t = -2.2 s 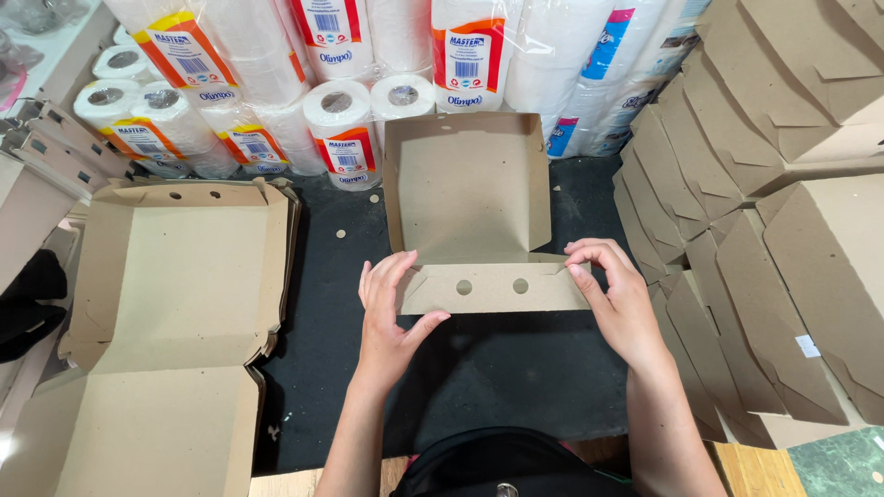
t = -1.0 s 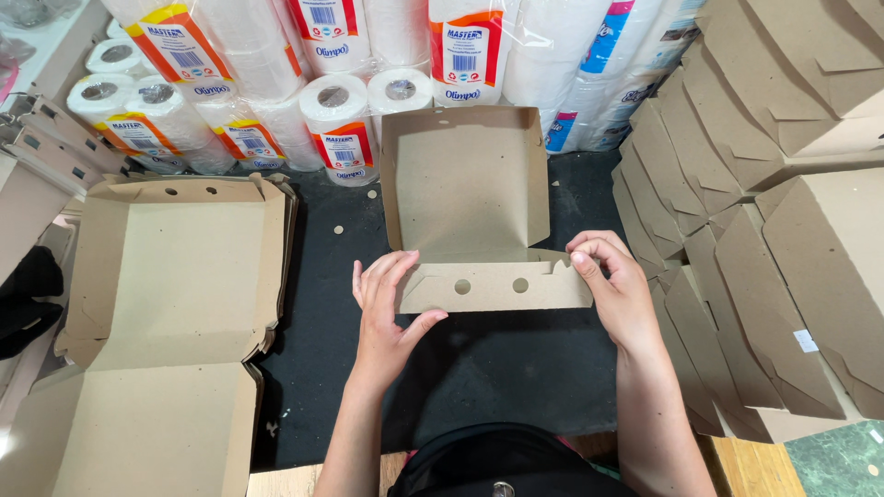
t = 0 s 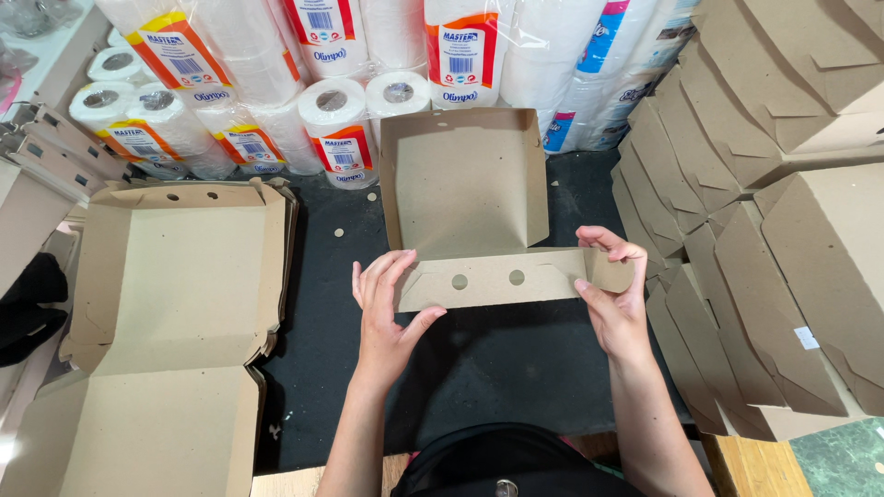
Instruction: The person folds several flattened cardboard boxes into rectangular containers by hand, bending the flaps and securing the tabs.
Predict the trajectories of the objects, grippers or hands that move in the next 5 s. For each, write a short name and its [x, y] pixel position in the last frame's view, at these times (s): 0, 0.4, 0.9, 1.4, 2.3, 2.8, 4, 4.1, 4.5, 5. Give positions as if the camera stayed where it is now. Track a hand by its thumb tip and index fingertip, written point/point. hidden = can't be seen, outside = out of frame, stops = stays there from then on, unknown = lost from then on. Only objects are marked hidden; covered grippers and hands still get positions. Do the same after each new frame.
brown cardboard pizza box: [467, 226] [467, 227] [467, 228] [467, 235] [472, 251] [498, 234] [484, 243] stops
left hand: [450, 310]/[414, 255] [407, 284]/[407, 256] [413, 282]/[411, 264] [420, 284]/[411, 298] [424, 326]/[411, 329] [441, 360]/[425, 354] [436, 310]/[443, 304] [437, 308]/[441, 305] [448, 306]/[448, 308] [452, 305]/[452, 307]
right hand: [575, 277]/[610, 260] [566, 283]/[596, 257] [558, 281]/[588, 273] [563, 278]/[599, 281] [597, 215]/[598, 208] [575, 167]/[580, 172] [553, 292]/[541, 279] [548, 306]/[531, 288] [478, 340]/[472, 314] [484, 312]/[474, 308]

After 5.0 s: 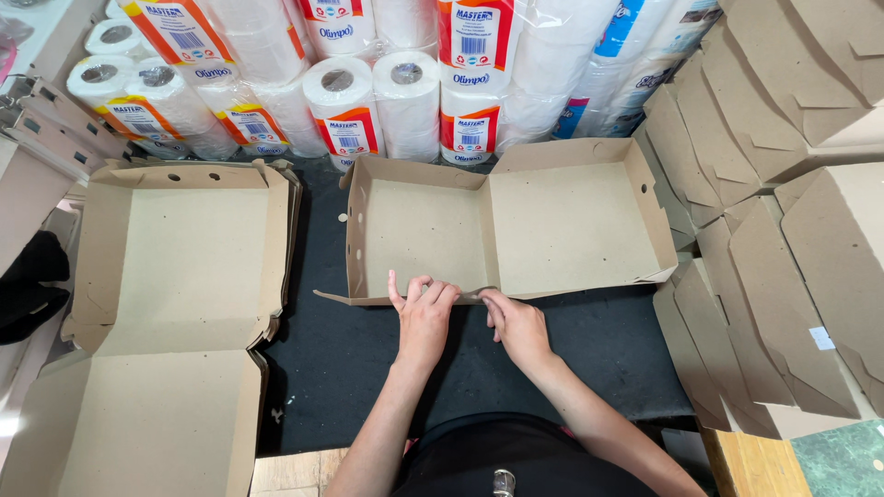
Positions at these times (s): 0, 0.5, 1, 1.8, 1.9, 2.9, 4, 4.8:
brown cardboard pizza box: [495, 232] [489, 234] [425, 248] [417, 245] stops
left hand: [456, 296]/[456, 297] [435, 299]/[434, 299] [384, 311]/[382, 313] [485, 306]/[476, 286] [486, 307]/[478, 289] [482, 308]/[478, 295] [543, 304]/[536, 306] [501, 206]/[504, 197]
right hand: [489, 303]/[478, 299] [520, 319]/[510, 306] [527, 313]/[511, 309] [564, 301]/[560, 297] [563, 302]/[560, 297] [558, 305]/[552, 304] [559, 307]/[550, 305] [592, 303]/[588, 297]

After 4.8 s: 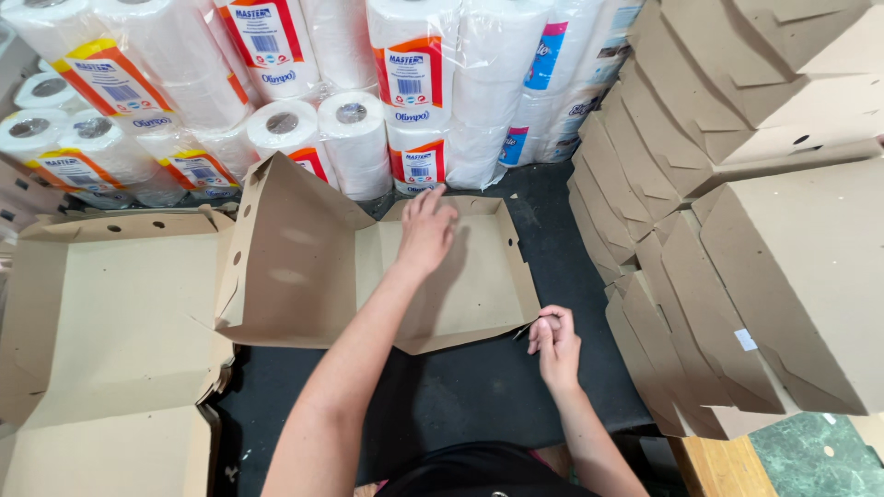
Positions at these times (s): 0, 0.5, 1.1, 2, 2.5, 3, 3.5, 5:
brown cardboard pizza box: [376, 273] [396, 271] [398, 249] [372, 241] [372, 261] [374, 263] [370, 263] [420, 277]
left hand: [452, 231]/[454, 223] [451, 207]/[432, 216] [308, 131]/[342, 144] [254, 374]/[279, 319] [386, 332]/[390, 324] [381, 324]/[389, 320] [388, 327]/[388, 326] [281, 345]/[285, 346]
right hand: [547, 318]/[542, 314] [559, 335]/[550, 339] [459, 357]/[451, 354] [447, 352]/[455, 352] [471, 325]/[474, 329] [472, 322]/[474, 326] [486, 321]/[487, 327] [366, 343]/[335, 346]

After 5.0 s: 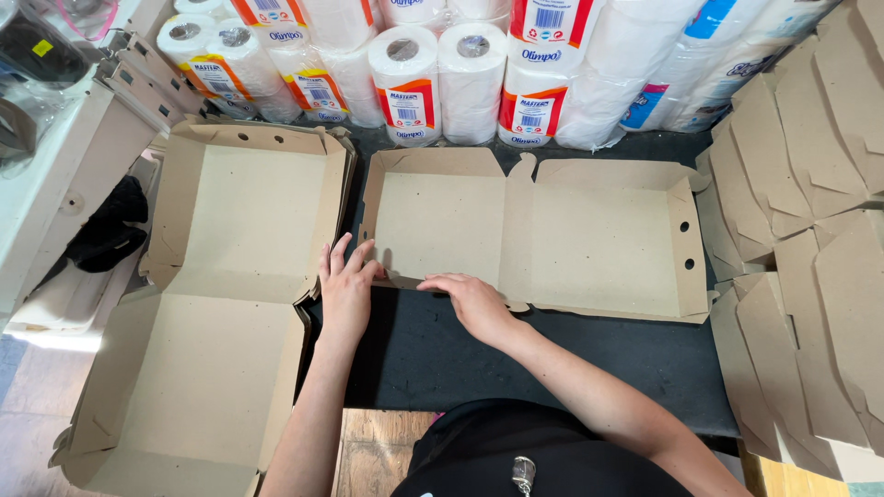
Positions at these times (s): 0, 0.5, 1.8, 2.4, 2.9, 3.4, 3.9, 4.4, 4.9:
brown cardboard pizza box: [514, 237] [515, 239] [322, 329] [232, 287] [211, 316] stops
left hand: [373, 277]/[377, 278] [340, 272]/[347, 264] outside outside outside outside [252, 448]/[250, 430] [646, 316]/[656, 293] outside
right hand: [455, 292]/[425, 288] [447, 358]/[434, 346] [473, 289]/[471, 283] [308, 216]/[299, 212] [274, 334]/[261, 302] [280, 360]/[268, 331] [490, 306]/[477, 300] [719, 440]/[702, 423] outside

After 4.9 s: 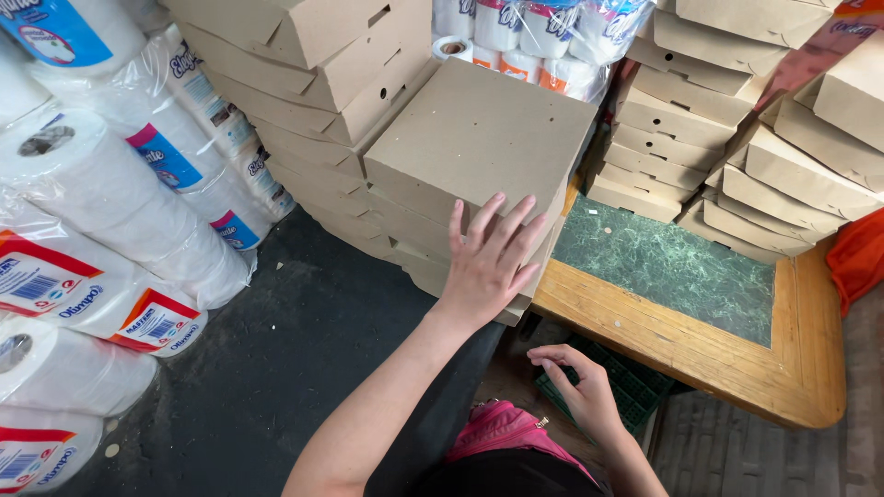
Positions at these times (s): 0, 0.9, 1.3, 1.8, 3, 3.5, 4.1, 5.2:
brown cardboard pizza box: [481, 145] [486, 154] [489, 168] [439, 290] [214, 422] [205, 431] [187, 410] [176, 410]
left hand: [533, 257]/[542, 218] [515, 248]/[530, 244] [493, 259]/[498, 269] [399, 435]/[390, 443] [238, 475]/[217, 457] [240, 472]/[193, 455] [245, 476]/[205, 462] outside
right hand: [543, 362]/[531, 355] [538, 365]/[525, 358] [539, 367]/[526, 360] [561, 358]/[640, 300] [279, 385]/[247, 336] [289, 383]/[248, 339] [241, 329]/[210, 291] [268, 361]/[279, 360]

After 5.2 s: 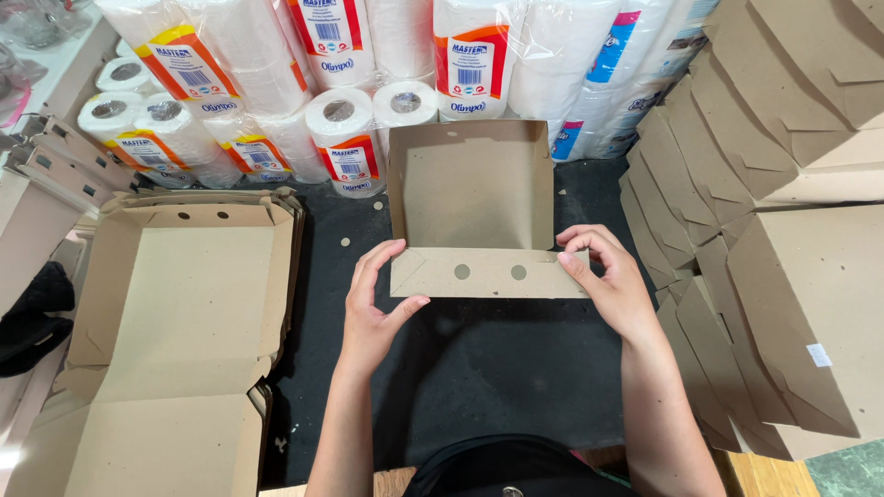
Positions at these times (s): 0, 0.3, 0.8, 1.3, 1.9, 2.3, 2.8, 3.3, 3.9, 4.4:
brown cardboard pizza box: [477, 224] [473, 225] [475, 223] [477, 227] [479, 231] [477, 224] [479, 258] [487, 249] [505, 231] [498, 240]
left hand: [430, 298]/[400, 245] [431, 301]/[403, 250] [429, 297]/[399, 249] [408, 277]/[404, 258] [412, 266]/[414, 284] [374, 247]/[380, 263] [421, 343]/[414, 328] [419, 366]/[415, 371] [515, 343]/[499, 302] [557, 345]/[528, 297]
right hand: [562, 254]/[564, 260] [566, 255]/[564, 271] [633, 262]/[602, 251] [587, 259]/[589, 254] [574, 260]/[583, 259] [579, 262]/[585, 262] [586, 228]/[591, 211] [570, 184]/[567, 178] [616, 210]/[629, 198] [596, 218]/[625, 206]

